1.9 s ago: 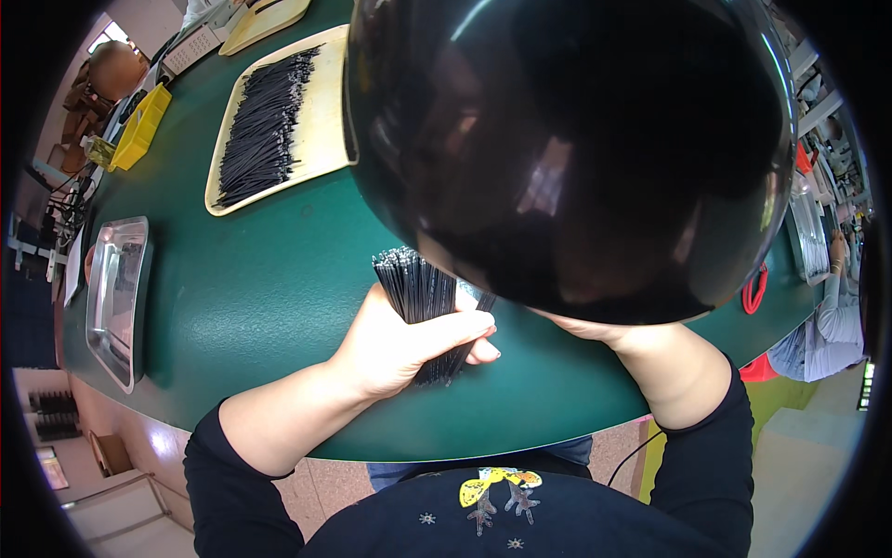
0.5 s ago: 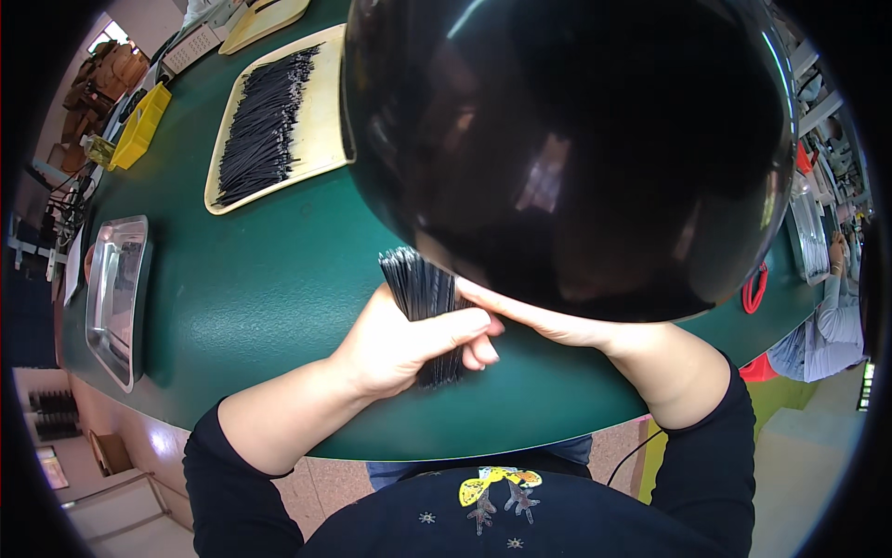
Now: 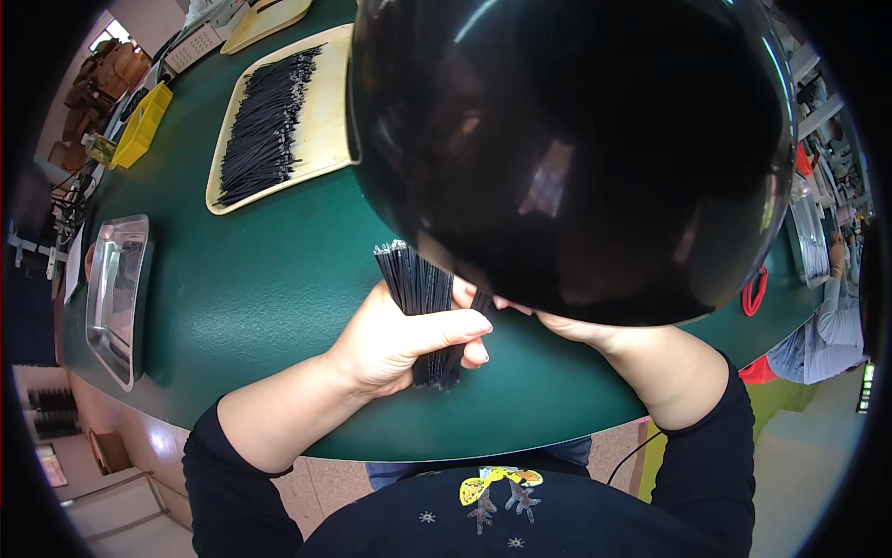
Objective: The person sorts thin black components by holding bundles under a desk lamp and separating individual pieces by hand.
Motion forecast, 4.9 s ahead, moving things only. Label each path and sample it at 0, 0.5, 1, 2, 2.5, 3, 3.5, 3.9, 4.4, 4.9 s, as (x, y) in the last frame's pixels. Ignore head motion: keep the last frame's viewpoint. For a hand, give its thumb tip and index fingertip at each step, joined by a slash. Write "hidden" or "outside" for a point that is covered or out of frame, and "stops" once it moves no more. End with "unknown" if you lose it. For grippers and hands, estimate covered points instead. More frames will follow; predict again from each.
left hand: (479, 320)/(484, 312) (468, 313)/(467, 310) (468, 310)/(468, 301) (480, 315)/(480, 315) (479, 315)/(477, 321) (467, 308)/(467, 313) (478, 300)/(492, 295) (484, 316)/(497, 316) (480, 323)/(481, 312) (476, 314)/(468, 311)
right hand: (494, 282)/(480, 279) (527, 275)/(520, 271) (499, 266)/(492, 276) (482, 287)/(483, 298) (493, 283)/(497, 289) (503, 282)/(493, 283) (503, 282)/(503, 297) (488, 295)/(481, 294) (501, 288)/(487, 271) (533, 284)/(524, 256)

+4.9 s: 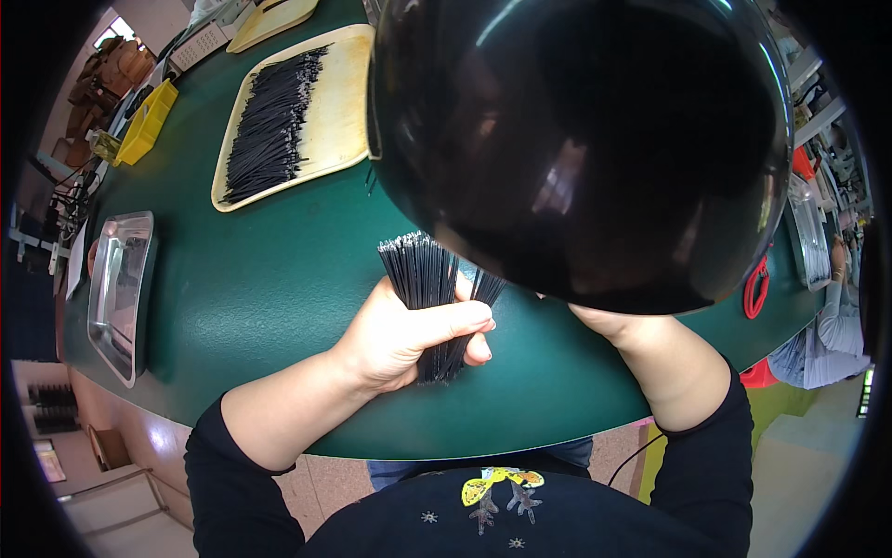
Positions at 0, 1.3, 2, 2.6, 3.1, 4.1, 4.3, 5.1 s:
left hand: (480, 313)/(473, 310) (460, 285)/(464, 305) (463, 286)/(463, 299) (462, 298)/(464, 308) (473, 307)/(479, 305) (487, 304)/(487, 307) (494, 317)/(491, 311) (481, 303)/(480, 304)
right hand: (536, 284)/(528, 256) (521, 271)/(515, 228) (538, 270)/(528, 231) (531, 261)/(515, 243) (525, 280)/(516, 275) (512, 260)/(497, 268) (485, 283)/(477, 276) (529, 264)/(514, 272)

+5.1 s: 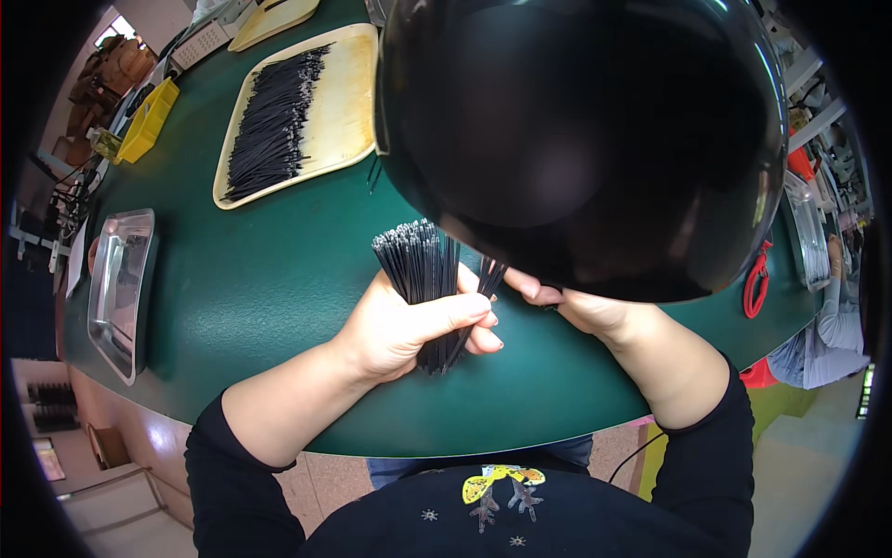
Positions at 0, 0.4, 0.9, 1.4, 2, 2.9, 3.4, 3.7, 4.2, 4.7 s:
large bundle of thin black wires: (426, 290) (426, 291) (430, 294) (425, 293) (426, 293) (441, 309) (428, 300) stops
left hand: (480, 300)/(479, 301) (484, 304)/(477, 306) (486, 306)/(478, 314) (475, 301)/(473, 308) (475, 302)/(477, 299) (491, 328)/(506, 321) (478, 310)/(483, 309) (482, 305)/(479, 306) (476, 306)/(482, 305) (481, 290)/(488, 302)
right hand: (527, 261)/(513, 270) (531, 259)/(524, 226) (518, 250)/(516, 239) (541, 250)/(516, 251) (535, 242)/(535, 265) (491, 276)/(483, 277) (498, 289)/(486, 283) (529, 238)/(517, 243) (496, 280)/(487, 258) (504, 273)/(495, 272)

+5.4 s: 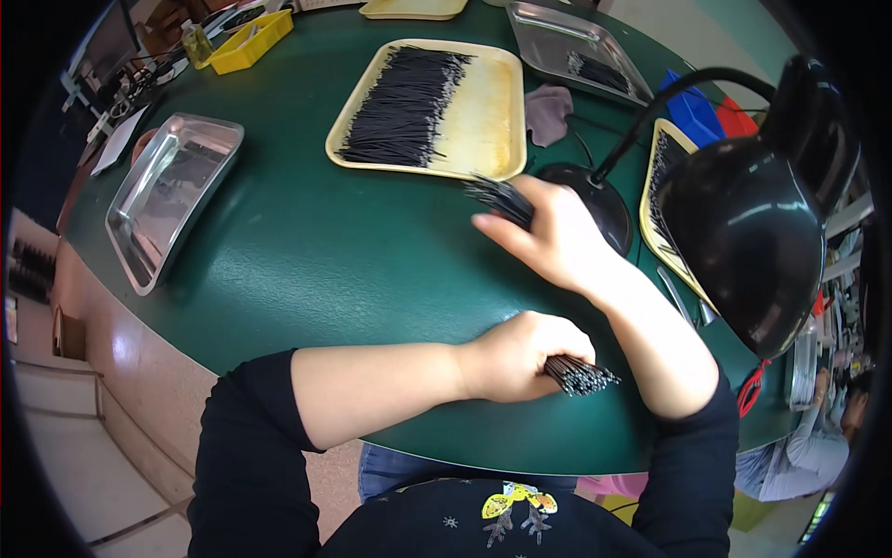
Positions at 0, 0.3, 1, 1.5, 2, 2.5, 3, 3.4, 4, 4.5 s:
large bundle of thin black wires: (570, 371) (583, 390) (559, 317) (547, 326) (541, 322) stops
small bundle of thin black wires: (505, 202) (385, 138) hidden hidden hidden hidden hidden hidden hidden hidden
left hand: (575, 381)/(588, 365) (562, 395)/(591, 384) (602, 344)/(600, 345) (584, 344)/(585, 336) (578, 346)/(574, 348) (576, 347)/(575, 339) (585, 340)/(587, 336) (578, 345)/(580, 351) (584, 344)/(578, 347) (576, 341)/(576, 341)
right hand: (488, 226)/(505, 207) (397, 144)/(411, 122) (626, 282)/(594, 278) (618, 310)/(599, 314) (645, 289)/(625, 285) (593, 334)/(580, 324) (602, 319)/(595, 308) (587, 319)/(567, 306) (612, 316)/(593, 297) (633, 308)/(610, 283)

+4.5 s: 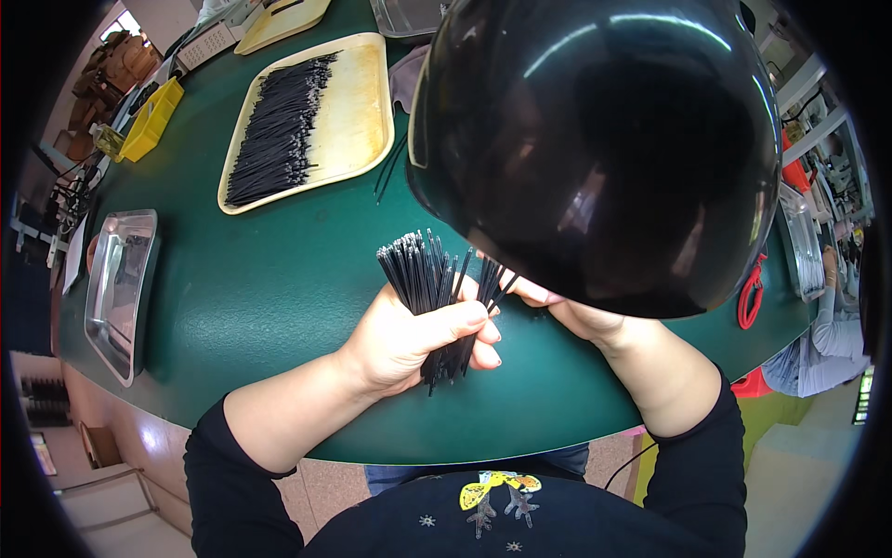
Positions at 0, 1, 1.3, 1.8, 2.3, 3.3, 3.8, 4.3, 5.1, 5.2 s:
left hand: (478, 310)/(480, 310) (494, 317)/(497, 310) (488, 320)/(482, 325) (480, 317)/(492, 318) (494, 323)/(490, 327) (476, 316)/(482, 316) (479, 309)/(484, 321) (474, 298)/(485, 306) (480, 303)/(480, 320) (484, 320)/(486, 333)
right hand: (542, 251)/(509, 231) (492, 298)/(480, 287) (508, 290)/(496, 272) (508, 286)/(492, 262) (516, 274)/(502, 260) (502, 306)/(482, 262) (511, 255)/(508, 236) (506, 291)/(496, 261) (507, 291)/(495, 273) (519, 288)/(501, 275)

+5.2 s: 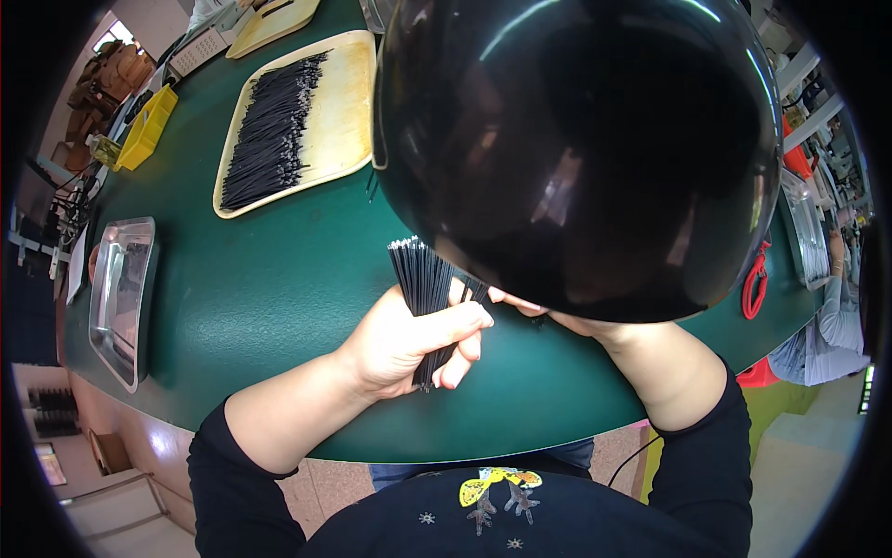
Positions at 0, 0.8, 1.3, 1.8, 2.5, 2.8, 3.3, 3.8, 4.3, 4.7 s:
left hand: (476, 315)/(478, 328) (469, 299)/(471, 304) (472, 297)/(467, 309) (479, 313)/(493, 333) (474, 311)/(473, 319) (471, 305)/(470, 316) (472, 294)/(482, 313) (472, 292)/(479, 311) (470, 309)/(478, 318) (474, 309)/(472, 317)
right hand: (512, 282)/(494, 270) (507, 273)/(514, 212) (510, 273)/(515, 214) (484, 290)/(471, 264) (492, 280)/(479, 254) (503, 263)/(494, 241) (503, 274)/(489, 254) (500, 269)/(487, 258) (513, 294)/(494, 273) (506, 271)/(493, 244)

